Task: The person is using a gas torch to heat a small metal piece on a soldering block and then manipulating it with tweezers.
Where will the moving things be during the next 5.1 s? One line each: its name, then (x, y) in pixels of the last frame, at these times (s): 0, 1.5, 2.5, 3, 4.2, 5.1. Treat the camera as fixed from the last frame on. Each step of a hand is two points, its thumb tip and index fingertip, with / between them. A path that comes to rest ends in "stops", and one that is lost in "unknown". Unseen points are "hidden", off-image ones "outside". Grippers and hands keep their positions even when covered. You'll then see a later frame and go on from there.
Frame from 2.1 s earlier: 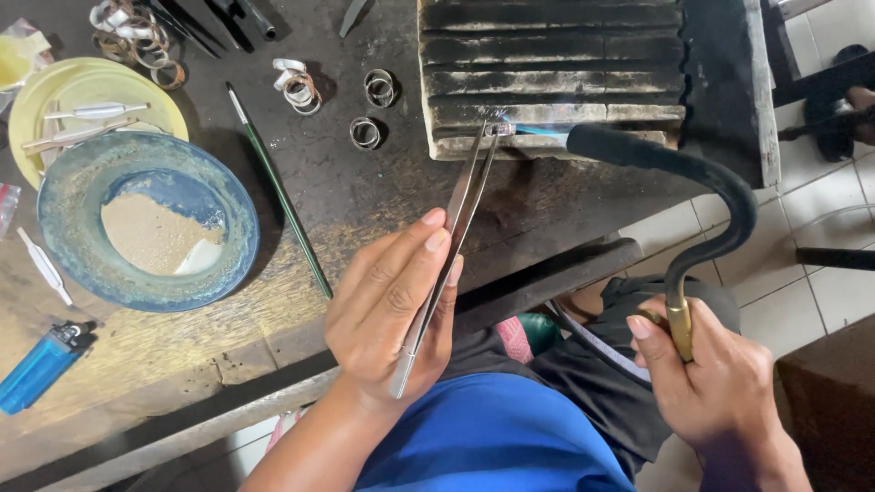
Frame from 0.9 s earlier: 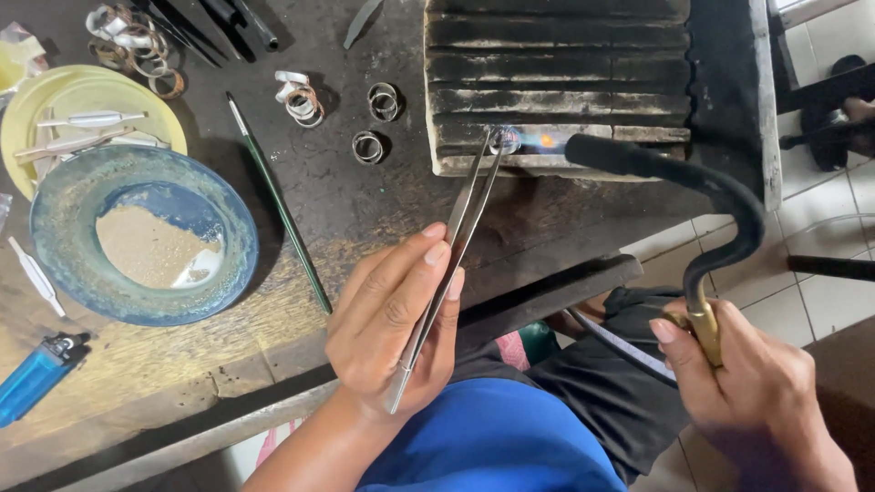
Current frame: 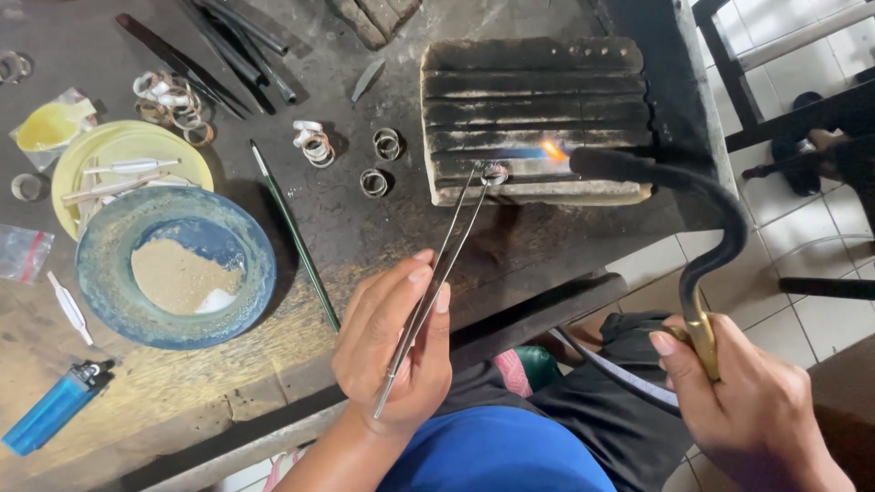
long metal tweezers: (429, 292) (433, 280) (435, 281) (445, 282) stops
gas torch with curved black neck and brass handle: (730, 216) (726, 231) (747, 223) (737, 231) (735, 234) (727, 235)
left hand: (442, 292)/(427, 274) (439, 286)/(428, 266) (444, 287)/(433, 267) (456, 287)/(444, 270) stops

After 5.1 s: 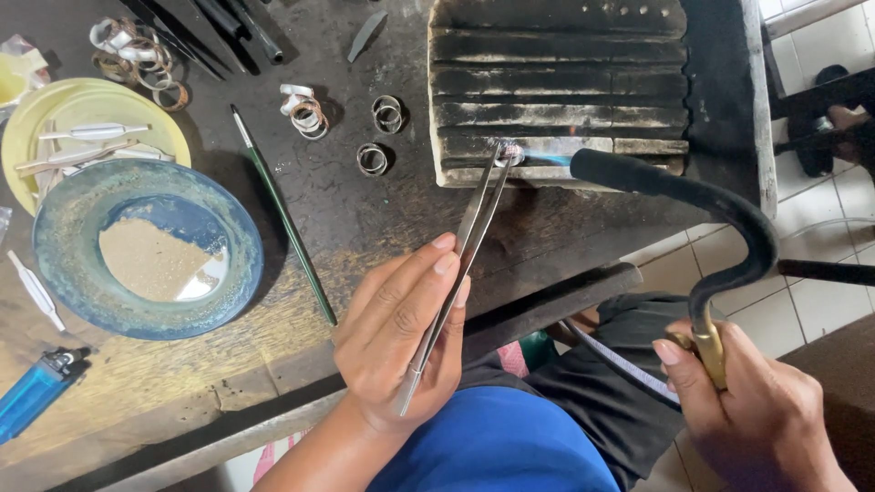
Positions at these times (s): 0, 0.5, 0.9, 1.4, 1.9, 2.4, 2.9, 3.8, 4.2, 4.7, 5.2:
gas torch with curved black neck and brass handle: (756, 230) (741, 232) (739, 226) (760, 229) (753, 230) (760, 229) (783, 225) (768, 228) (754, 235) (759, 239) (747, 241)

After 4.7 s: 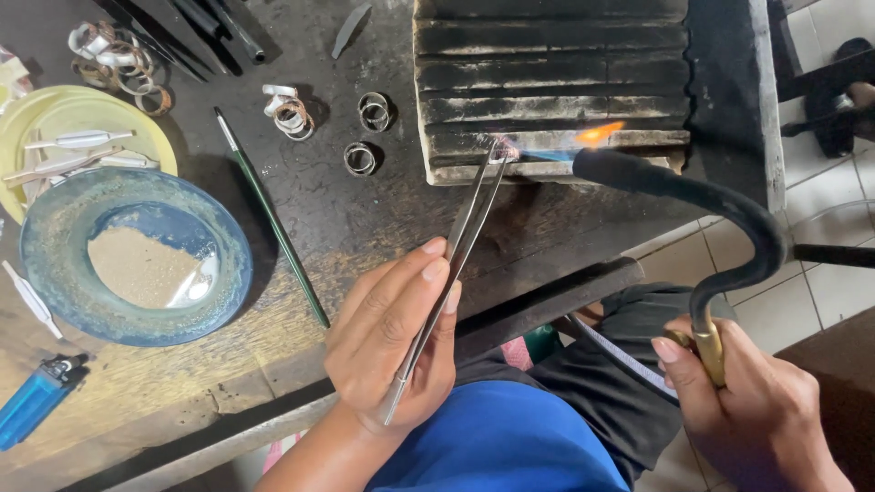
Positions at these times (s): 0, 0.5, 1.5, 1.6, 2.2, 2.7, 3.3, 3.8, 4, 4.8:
gas torch with curved black neck and brass handle: (764, 231) (752, 233) (753, 234) (762, 233) (754, 233) (753, 233) (762, 237) (805, 235) (766, 236) (749, 237)

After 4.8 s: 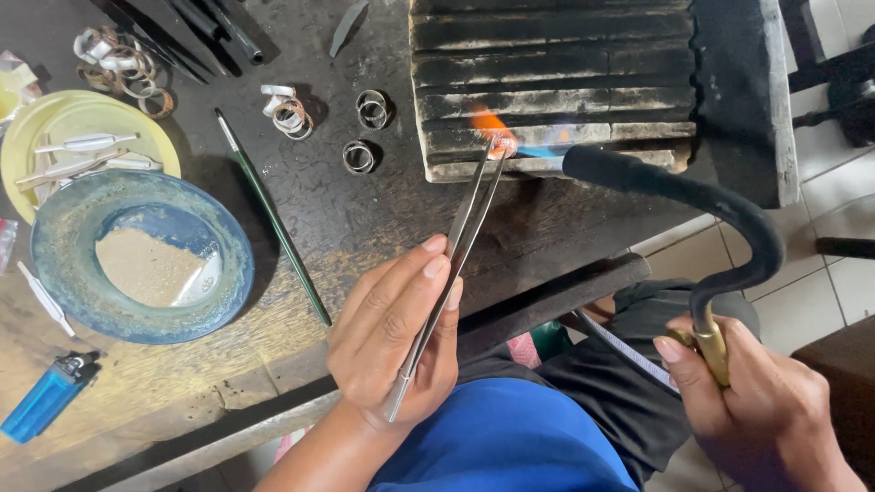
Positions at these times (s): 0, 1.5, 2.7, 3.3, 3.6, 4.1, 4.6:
gas torch with curved black neck and brass handle: (763, 231) (779, 236) (777, 238) (776, 237) (802, 237) (854, 215) (778, 233)
left hand: (456, 285)/(445, 269) (455, 281)/(446, 266) (456, 285)/(444, 266) (457, 284)/(445, 265) (454, 286)/(442, 267) (439, 286)/(423, 265) (448, 287)/(434, 268)
right hand: (673, 350)/(682, 333) (677, 348)/(685, 332) (673, 353)/(684, 334) (672, 350)/(683, 331) (678, 349)/(683, 333) (697, 338)/(679, 371) (669, 344)/(678, 329)

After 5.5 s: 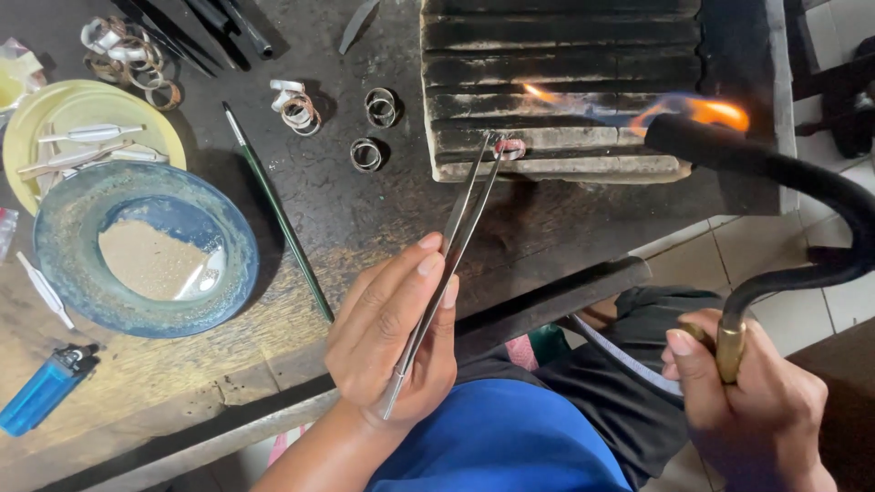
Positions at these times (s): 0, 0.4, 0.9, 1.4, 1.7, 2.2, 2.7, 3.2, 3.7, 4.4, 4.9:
long metal tweezers: (440, 277) (435, 278) (435, 286) (422, 288) (425, 293) (429, 290) (434, 287) stops
gas torch with curved black neck and brass handle: (861, 219) (746, 232) (790, 230) (872, 218) (761, 241) (781, 238) (813, 243) (768, 248) (782, 247) (768, 253) (769, 252)
left hand: (449, 284)/(437, 265) (445, 284)/(433, 265) (446, 286)/(433, 274) (435, 291)/(418, 276) (437, 291)/(423, 279) (438, 295)/(427, 281) (445, 288)/(431, 275) (454, 287)/(441, 275) (457, 285)/(444, 272) (454, 287)/(446, 274) (449, 291)/(437, 272)
right hand: (685, 335)/(680, 334) (657, 347)/(667, 331) (677, 349)/(687, 333) (712, 338)/(728, 327) (675, 356)/(688, 339) (678, 358)/(691, 342) (683, 355)/(688, 339) (672, 355)/(682, 339) (673, 353)/(681, 336) stops

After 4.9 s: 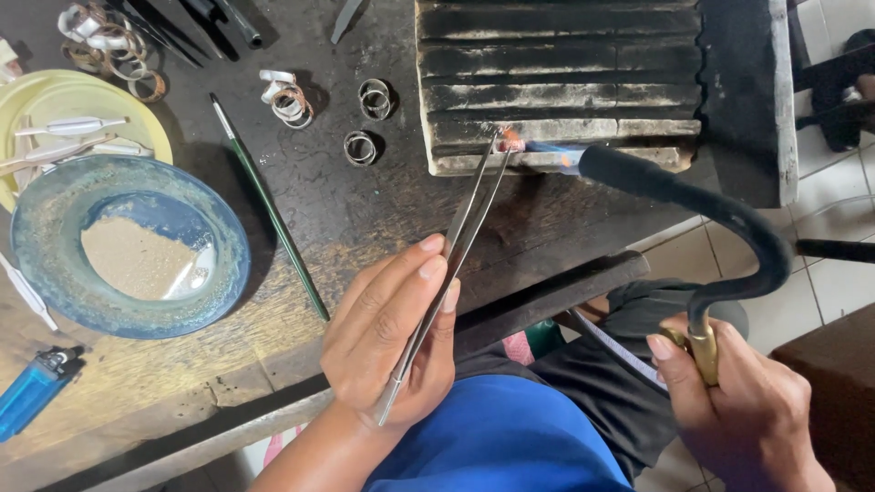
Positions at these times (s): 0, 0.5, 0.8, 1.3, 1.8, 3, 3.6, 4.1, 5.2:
gas torch with curved black neck and brass handle: (770, 243) (749, 247) (761, 247) (763, 248) (758, 251) stops
left hand: (451, 286)/(439, 266) (459, 287)/(449, 271) stops

